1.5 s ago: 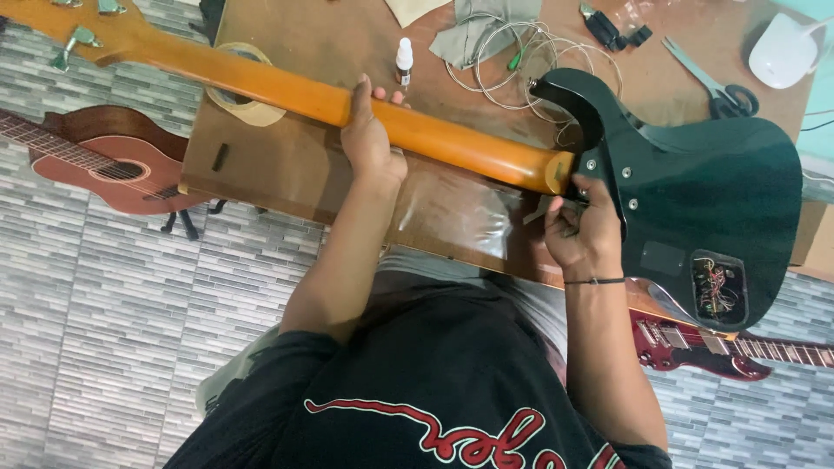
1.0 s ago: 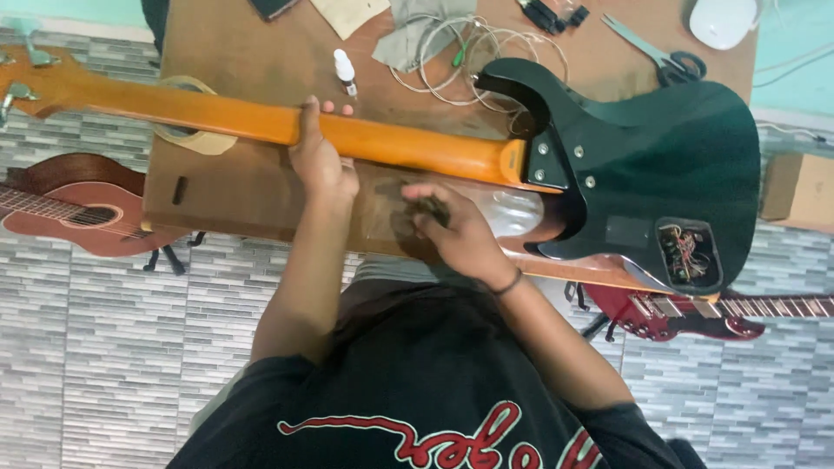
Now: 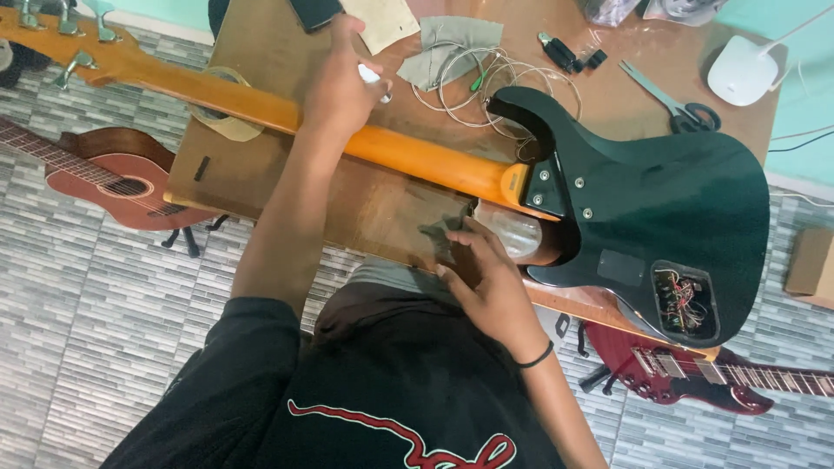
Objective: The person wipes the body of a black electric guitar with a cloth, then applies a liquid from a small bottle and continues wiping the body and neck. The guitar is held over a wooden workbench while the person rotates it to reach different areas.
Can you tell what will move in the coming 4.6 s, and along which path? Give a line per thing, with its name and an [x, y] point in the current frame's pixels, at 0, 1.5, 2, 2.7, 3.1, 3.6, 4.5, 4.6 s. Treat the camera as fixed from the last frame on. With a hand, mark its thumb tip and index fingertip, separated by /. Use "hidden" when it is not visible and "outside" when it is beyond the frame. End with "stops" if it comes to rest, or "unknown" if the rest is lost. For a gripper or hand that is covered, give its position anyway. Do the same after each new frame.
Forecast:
small spray bottle with white top: [373, 79] [682, 333] [776, 285] [664, 257] [520, 188] [406, 131] hidden hidden
small beige wiping cloth: [450, 234] [345, 152] stops
left hand: [385, 84]/[361, 32] [476, 292]/[478, 248] [477, 290]/[481, 225] [424, 261]/[412, 201] [364, 238]/[357, 184] [318, 205]/[314, 170] [317, 209]/[314, 176] [317, 207]/[308, 177]
right hand: [443, 272]/[447, 236] [734, 335]/[649, 345] [817, 275]/[762, 316] [690, 247]/[663, 270] [510, 156]/[528, 213] [394, 123]/[407, 142] [105, 4]/[146, 25] [104, 3]/[119, 6]

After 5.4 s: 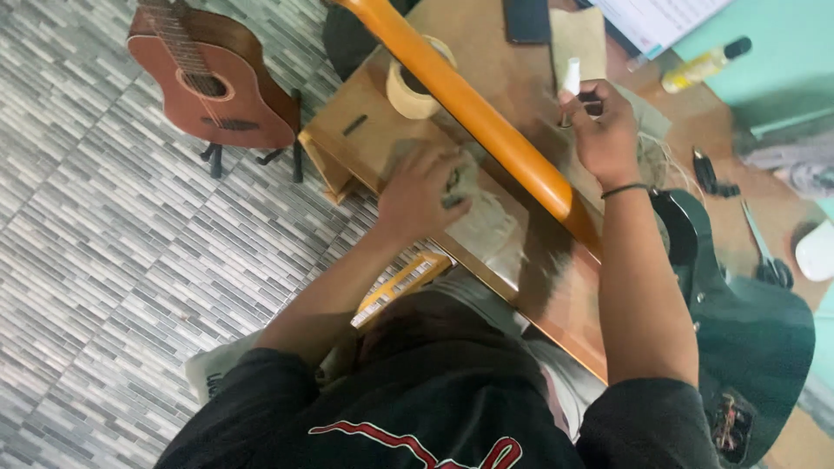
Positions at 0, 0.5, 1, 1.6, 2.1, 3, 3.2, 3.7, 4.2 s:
small spray bottle with white top: [569, 89] [574, 137] [582, 138] stops
small beige wiping cloth: [456, 180] [452, 160] [566, 261] [654, 392] [713, 363] [674, 342] [668, 344] [664, 348] [659, 349]
left hand: [469, 201]/[466, 157] [489, 181]/[483, 180] [642, 295]/[648, 295] [775, 458]/[756, 459] [775, 401]/[792, 415] [699, 385]/[687, 375] [702, 395]/[687, 386] [703, 402]/[718, 377] [693, 399]/[711, 385]
right hand: [565, 92]/[570, 105] [570, 150]/[583, 139] [682, 291]/[659, 258] [724, 452]/outside [817, 452]/[832, 459] [629, 401]/[726, 363] [617, 405]/[717, 367] [622, 413]/[729, 378] [635, 417]/[708, 376]

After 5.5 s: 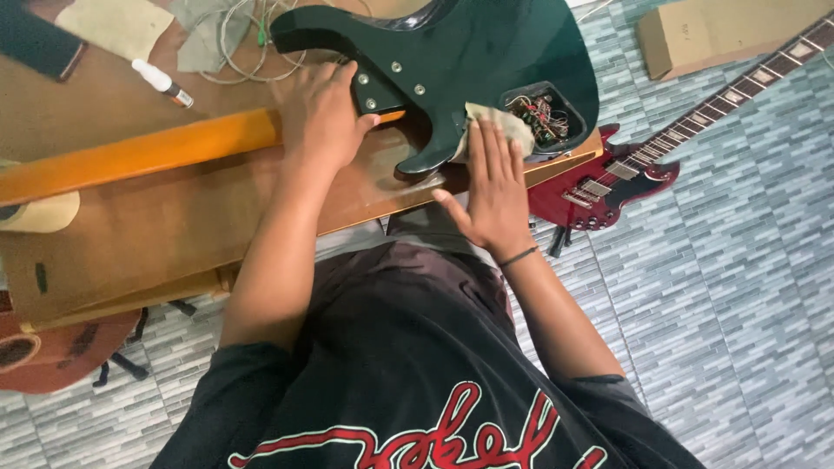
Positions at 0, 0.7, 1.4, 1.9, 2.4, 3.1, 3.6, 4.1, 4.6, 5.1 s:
small beige wiping cloth: [495, 133] [576, 128] [585, 115] [578, 89] [574, 66] [571, 39] [501, 21] [505, 34] [482, 50] [494, 56]
left hand: [377, 116]/[352, 65] [378, 114]/[353, 66] [375, 116]/[351, 65] [377, 115]/[352, 66] [377, 115]/[353, 66] [378, 112]/[353, 62] [374, 110]/[349, 59] [376, 112]/[350, 61] [375, 117]/[343, 47] [372, 112]/[344, 58]
right hand: [433, 191]/[473, 125] [534, 152]/[584, 108] [537, 136]/[576, 88] [593, 76]/[579, 36] [567, 88]/[557, 66] [527, 58]/[557, 21] [472, 73]/[480, 18] [469, 81]/[484, 25] [428, 101]/[449, 45] [446, 109]/[469, 42]

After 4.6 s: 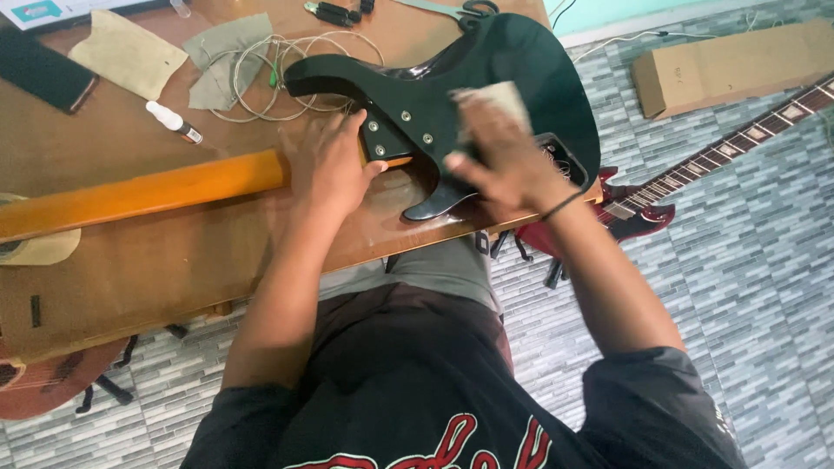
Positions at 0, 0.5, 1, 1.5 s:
small beige wiping cloth: [491, 112] [503, 118] [491, 39] [531, 44]
left hand: [384, 170]/[356, 104] [380, 161]/[355, 109] [385, 162]/[361, 115] [382, 170]/[361, 123]
right hand: [437, 159]/[458, 102] [455, 167]/[478, 102] [434, 74]/[457, 30] [487, 59]/[525, 20]

